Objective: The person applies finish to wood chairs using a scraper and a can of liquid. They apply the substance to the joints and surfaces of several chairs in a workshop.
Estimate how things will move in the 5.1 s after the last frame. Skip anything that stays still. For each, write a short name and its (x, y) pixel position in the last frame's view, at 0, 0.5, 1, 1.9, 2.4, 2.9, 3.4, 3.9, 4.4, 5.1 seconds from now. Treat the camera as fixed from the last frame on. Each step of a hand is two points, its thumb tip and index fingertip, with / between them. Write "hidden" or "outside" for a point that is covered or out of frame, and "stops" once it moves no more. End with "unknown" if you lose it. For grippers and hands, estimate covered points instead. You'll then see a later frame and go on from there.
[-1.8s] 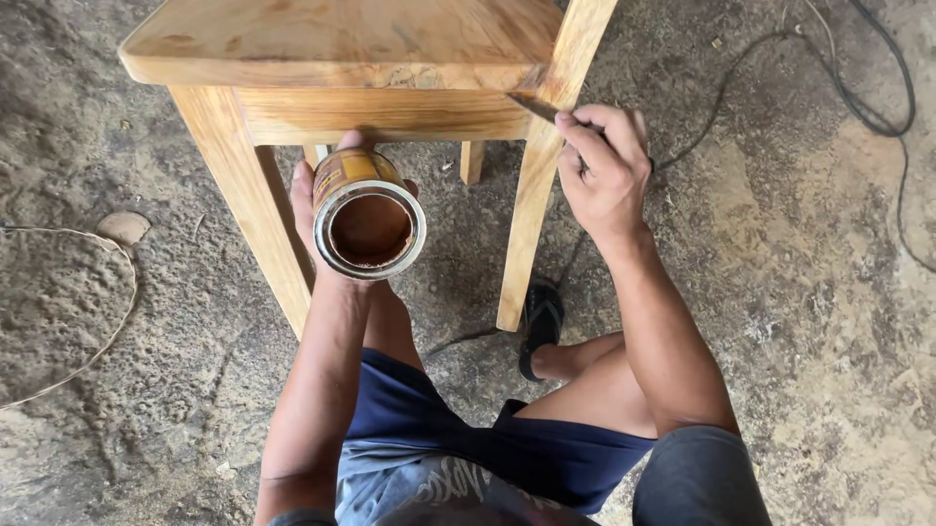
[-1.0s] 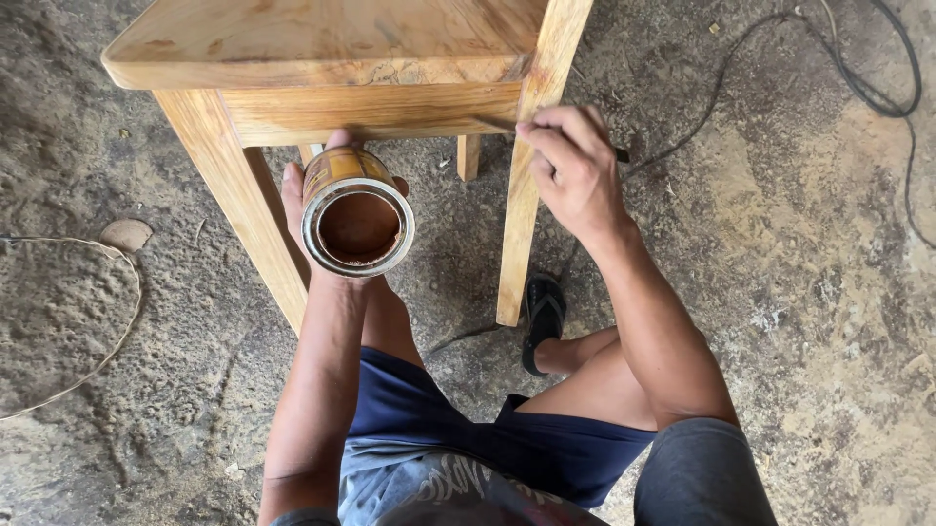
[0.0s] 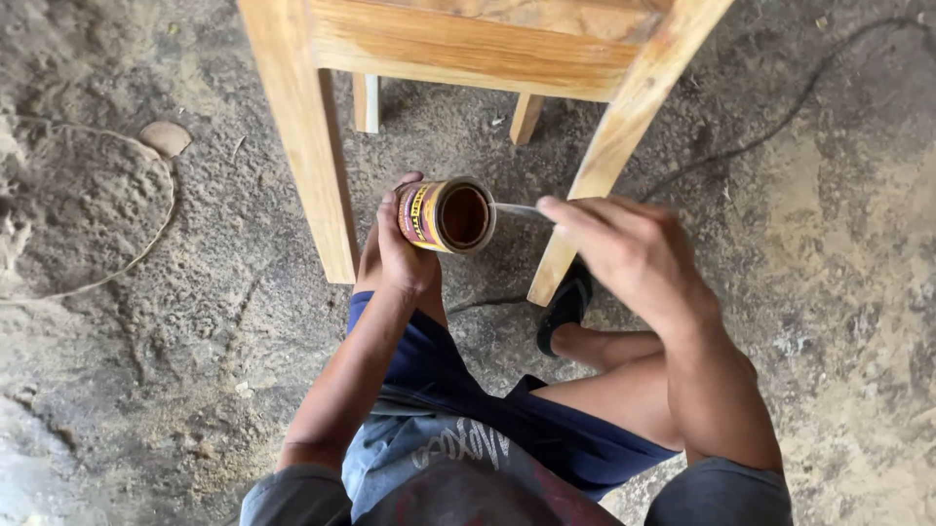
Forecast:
small yellow-labelled can of wood filler: (445, 216) (472, 231) (427, 216) (448, 230) stops
small black-handled scraper knife: (532, 212) (523, 235) (611, 130) (592, 88) (569, 87) (595, 93) (587, 89) (587, 96) (589, 85) (571, 76)
left hand: (383, 196)/(415, 179) (416, 205)/(439, 181) (403, 203)/(445, 197) (413, 204)/(452, 211) stops
right hand: (568, 219)/(547, 206) (534, 248)/(529, 234) (615, 148)/(625, 126) (566, 139)/(591, 107) (554, 137)/(578, 102) (567, 138)/(592, 107) (562, 143)/(586, 109) (561, 142)/(588, 111) (560, 132)/(592, 98) (542, 132)/(572, 92)

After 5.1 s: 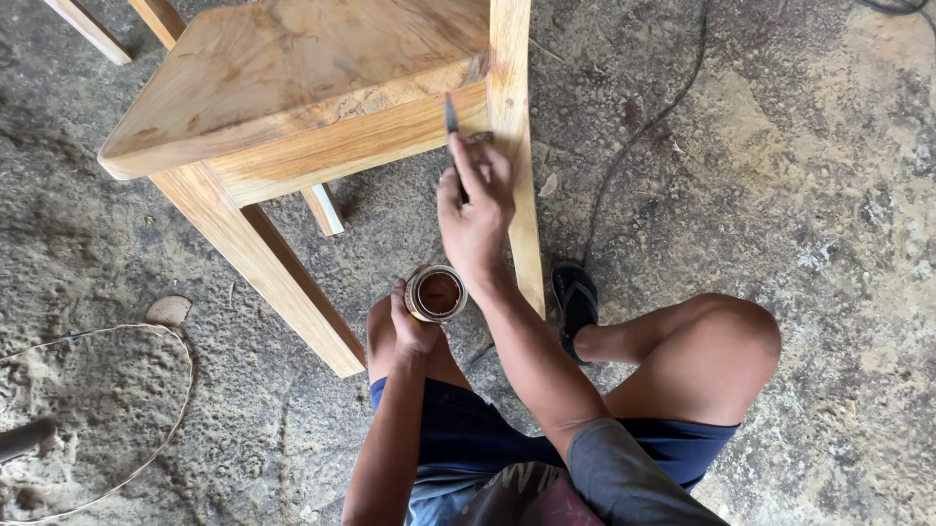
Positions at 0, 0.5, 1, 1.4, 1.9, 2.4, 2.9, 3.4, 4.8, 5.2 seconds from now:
small black-handled scraper knife: (452, 126) (440, 130) (461, 129) (481, 95) (475, 93) (417, 113) (459, 116) (433, 125) (432, 105) (444, 92)
right hand: (454, 177)/(456, 138) (465, 180)/(457, 138) (474, 180)/(465, 138) (491, 147)/(490, 111) (473, 147)/(478, 107) (440, 166)/(434, 121) (458, 168)/(459, 131) (449, 173)/(443, 138) (463, 144)/(440, 116) (452, 150)/(444, 109)

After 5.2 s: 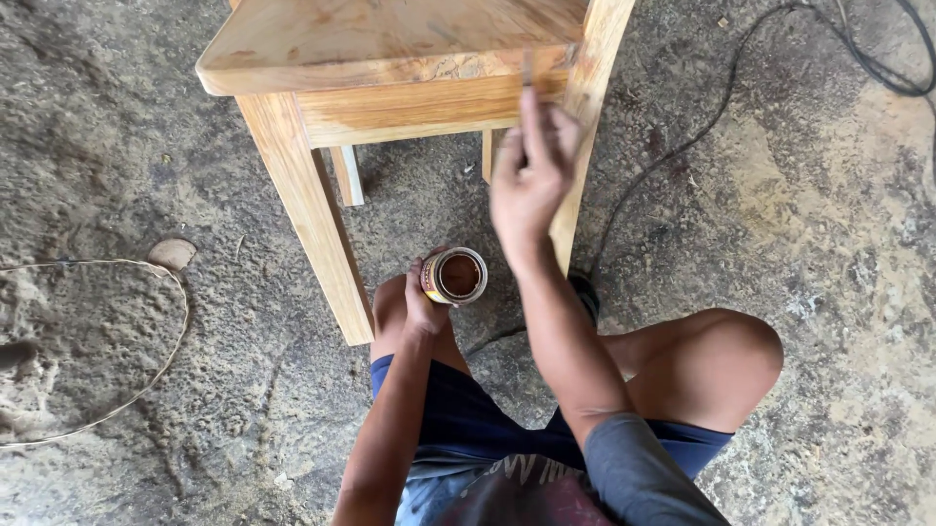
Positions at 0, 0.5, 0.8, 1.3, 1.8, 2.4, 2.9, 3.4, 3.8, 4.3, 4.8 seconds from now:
small black-handled scraper knife: (528, 77) (451, 89) (463, 90) (539, 46) (441, 98) (494, 100) (496, 103) (485, 94) (480, 110) (471, 196) (462, 282)
left hand: (414, 262)/(445, 249) (413, 262)/(443, 250) (413, 260)/(443, 249) (410, 263)/(440, 252) (411, 261)/(442, 249) (408, 263)/(438, 250) (411, 262)/(442, 249) (414, 262)/(444, 250) (411, 263)/(443, 253) (384, 268)/(414, 243) (379, 290)/(397, 263)
right hand: (519, 136)/(528, 93) (463, 141)/(464, 100) (472, 143)/(475, 102) (526, 104)/(531, 61) (466, 144)/(466, 104) (489, 149)/(502, 112) (497, 155)/(506, 114) (491, 148)/(494, 109) (500, 157)/(502, 116) (536, 214)/(518, 199) (491, 293)/(470, 271)

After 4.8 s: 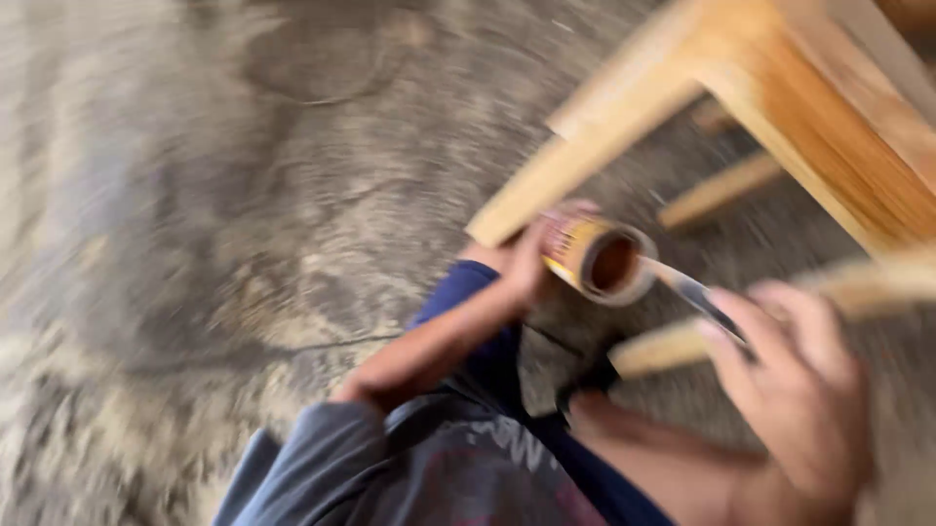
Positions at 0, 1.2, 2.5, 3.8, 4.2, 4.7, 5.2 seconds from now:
small yellow-labelled can of wood filler: (598, 259) (578, 261) (579, 265) (571, 269) (597, 274) (565, 263) (572, 262)
small black-handled scraper knife: (693, 294) (872, 193) (822, 123) (794, 51) (862, 81) (756, 37) (797, 82)
left hand: (554, 215)/(586, 210) (553, 225)/(589, 237) (574, 232)/(604, 243) (574, 235)/(601, 251) (577, 233)/(606, 247) (565, 234)/(594, 249) (565, 229)/(595, 246)
right hand: (703, 325)/(717, 294) (824, 230)/(868, 212) (769, 179)/(831, 154) (733, 112)/(790, 74) (800, 140)/(854, 103) (702, 105)/(755, 64) (735, 136)/(795, 99)

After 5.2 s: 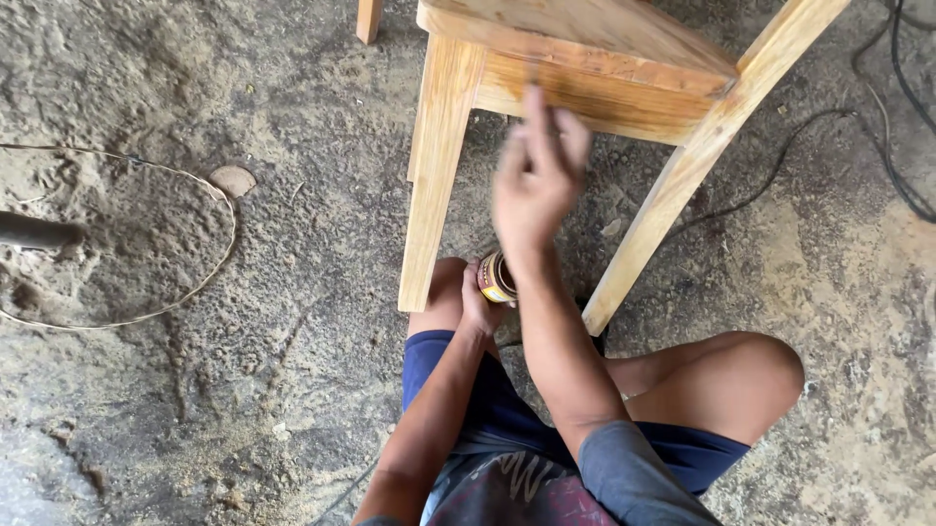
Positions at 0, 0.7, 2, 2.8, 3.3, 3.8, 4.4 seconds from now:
small yellow-labelled can of wood filler: (496, 279) (487, 280) (504, 278) (522, 285) (575, 312) (748, 443) outside
small black-handled scraper knife: (532, 76) (493, 52) (666, 131) (794, 185) (736, 160) (839, 6) outside
light wooden chair: (588, 32) (588, 32) (588, 32) (588, 32) (588, 32) (588, 32) (624, 5)
left hand: (471, 257)/(503, 254) (472, 261)/(506, 255) (471, 263)/(503, 260) (506, 259)/(540, 257) (546, 276)/(577, 271) (658, 379)/(702, 350) outside
right hand: (525, 131)/(538, 90) (486, 117)/(496, 71) (649, 149)/(672, 124) (781, 200)/(790, 188) (725, 170)/(717, 162) outside outside

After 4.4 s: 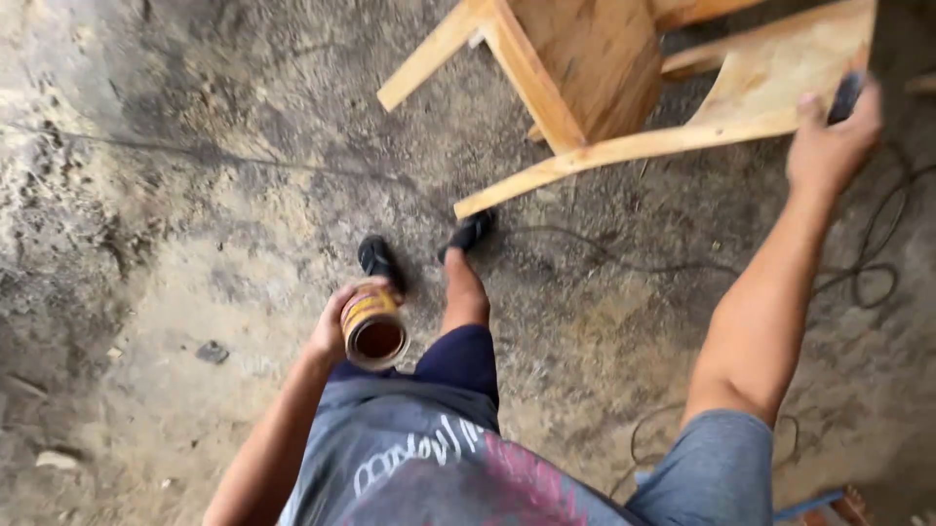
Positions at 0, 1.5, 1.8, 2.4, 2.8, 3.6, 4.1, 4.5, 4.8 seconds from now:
small yellow-labelled can of wood filler: (373, 329) (493, 424) (538, 357) (600, 314) (608, 378) hidden hidden hidden hidden
small black-handled scraper knife: (845, 96) (671, 341) (737, 281) (703, 201) (632, 279) (447, 339) (411, 337) (394, 175) (366, 194)
light wooden chair: (600, 73) (478, 157) (478, 157) (492, 131) (471, 169) (408, 262) (400, 261) (392, 260) (385, 260)
left hand: (349, 284)/(385, 282) (452, 409)/(493, 385) (496, 343)/(538, 317) (582, 293)/(586, 260) (564, 366)/(548, 330) (453, 519)/(426, 484) outside/(460, 502) unknown
right hand: (815, 106)/(858, 81) (657, 352)/(676, 321) (713, 294)/(735, 258) (692, 217)/(674, 186) (618, 286)/(604, 263) (444, 331)/(424, 322) (419, 340)/(392, 328) (406, 180)/(392, 176) (383, 191)/(366, 191)

